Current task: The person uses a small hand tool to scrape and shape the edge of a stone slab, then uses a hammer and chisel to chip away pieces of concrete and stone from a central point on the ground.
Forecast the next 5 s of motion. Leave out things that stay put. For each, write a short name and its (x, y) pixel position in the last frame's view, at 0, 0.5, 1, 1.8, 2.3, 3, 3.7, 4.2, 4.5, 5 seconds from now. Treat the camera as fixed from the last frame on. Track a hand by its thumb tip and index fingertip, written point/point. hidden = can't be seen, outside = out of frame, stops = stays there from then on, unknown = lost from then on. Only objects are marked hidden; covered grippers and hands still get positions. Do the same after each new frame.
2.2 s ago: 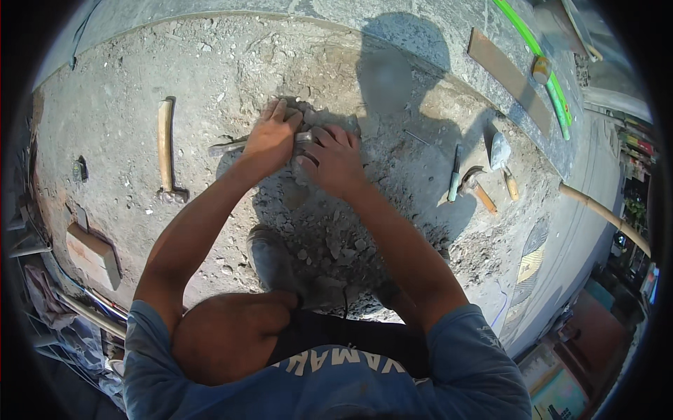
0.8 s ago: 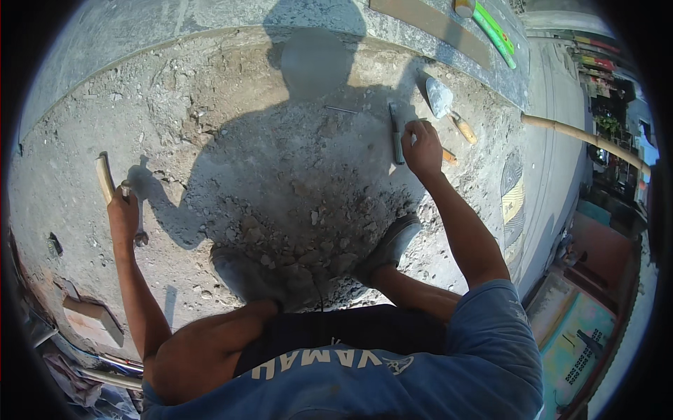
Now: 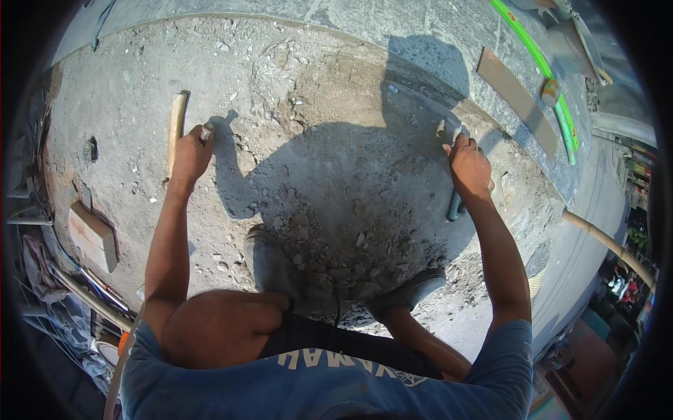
steel chisel: (204, 136) (204, 141) (206, 140) (206, 134) (202, 134) (212, 143) (433, 183) (427, 144) (329, 151) (173, 148)
pointed trowel with wooden handle: (462, 143) (391, 150) (388, 176) (388, 263) (395, 247) (389, 224) (384, 247) stops
small claw hammer with wooden handle: (481, 214) (481, 214) (481, 214) (481, 214) (481, 214) (481, 214) (477, 212) (476, 221) (477, 230) (489, 232)
left hand: (211, 134)/(204, 137) (210, 137)/(204, 138) (209, 140)/(204, 127) (207, 137)/(200, 126) (205, 138)/(197, 128) (216, 152)/(208, 154) (437, 192)/(437, 184) (437, 155)/(433, 144) (339, 154)/(332, 144) (175, 163)/(161, 155)
right hand: (446, 148)/(459, 147) (416, 171)/(418, 164) (407, 199)/(411, 190) (405, 277)/(406, 265) (409, 263)/(414, 257) (401, 252)/(407, 241) (474, 225)/(481, 217) (458, 232)/(470, 221) (453, 234)/(461, 225) (462, 233)/(472, 225)

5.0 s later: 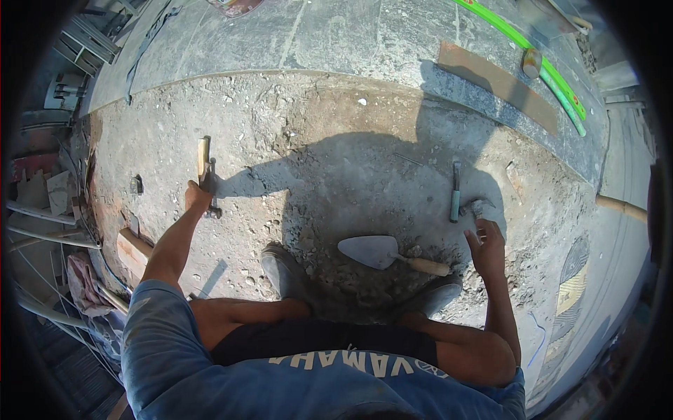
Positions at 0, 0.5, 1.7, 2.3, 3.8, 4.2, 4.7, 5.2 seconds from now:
steel chisel: (208, 183) (254, 201) (393, 189) (386, 194) (384, 195) (384, 189) (386, 186) (383, 178)
large ball-peen hammer with wooden handle: (203, 176) (290, 208) (460, 297) (436, 251) (453, 248) (462, 274) (438, 241) (435, 251)
left hand: (211, 195)/(199, 189) (269, 209)/(275, 197) (411, 189)/(398, 186) (408, 197)/(396, 194) (402, 188)/(386, 188) (402, 179)/(384, 181) stops
right hand: (467, 233)/(478, 223) (450, 208)/(443, 201) (439, 281)/(458, 268) (441, 260)/(449, 255) (443, 255)/(451, 248) (440, 257)/(448, 254) (436, 253)/(441, 248) (434, 252)/(440, 248)

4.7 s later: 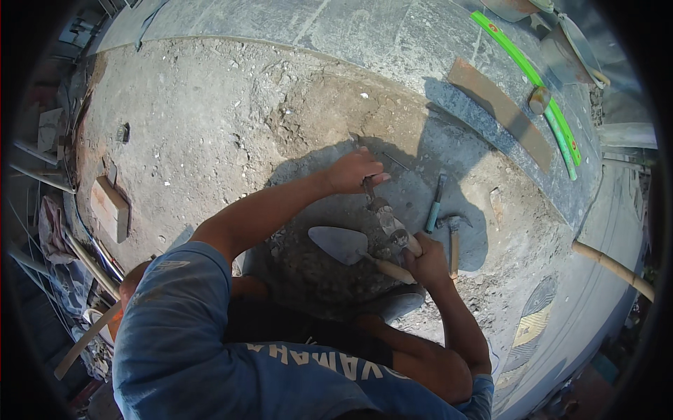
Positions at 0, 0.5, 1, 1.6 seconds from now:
steel chisel: (368, 181) (367, 172) (364, 172) (386, 163)
large ball-peen hammer with wooden handle: (410, 244) (406, 254) (408, 274) (470, 231)
left hand: (386, 176)/(371, 174) (386, 174)/(370, 173) (382, 176)/(369, 172) (399, 177)/(401, 168)
right hand: (406, 256)/(413, 252) (404, 255)/(410, 252) (404, 255)/(412, 250) (447, 237)/(449, 234)

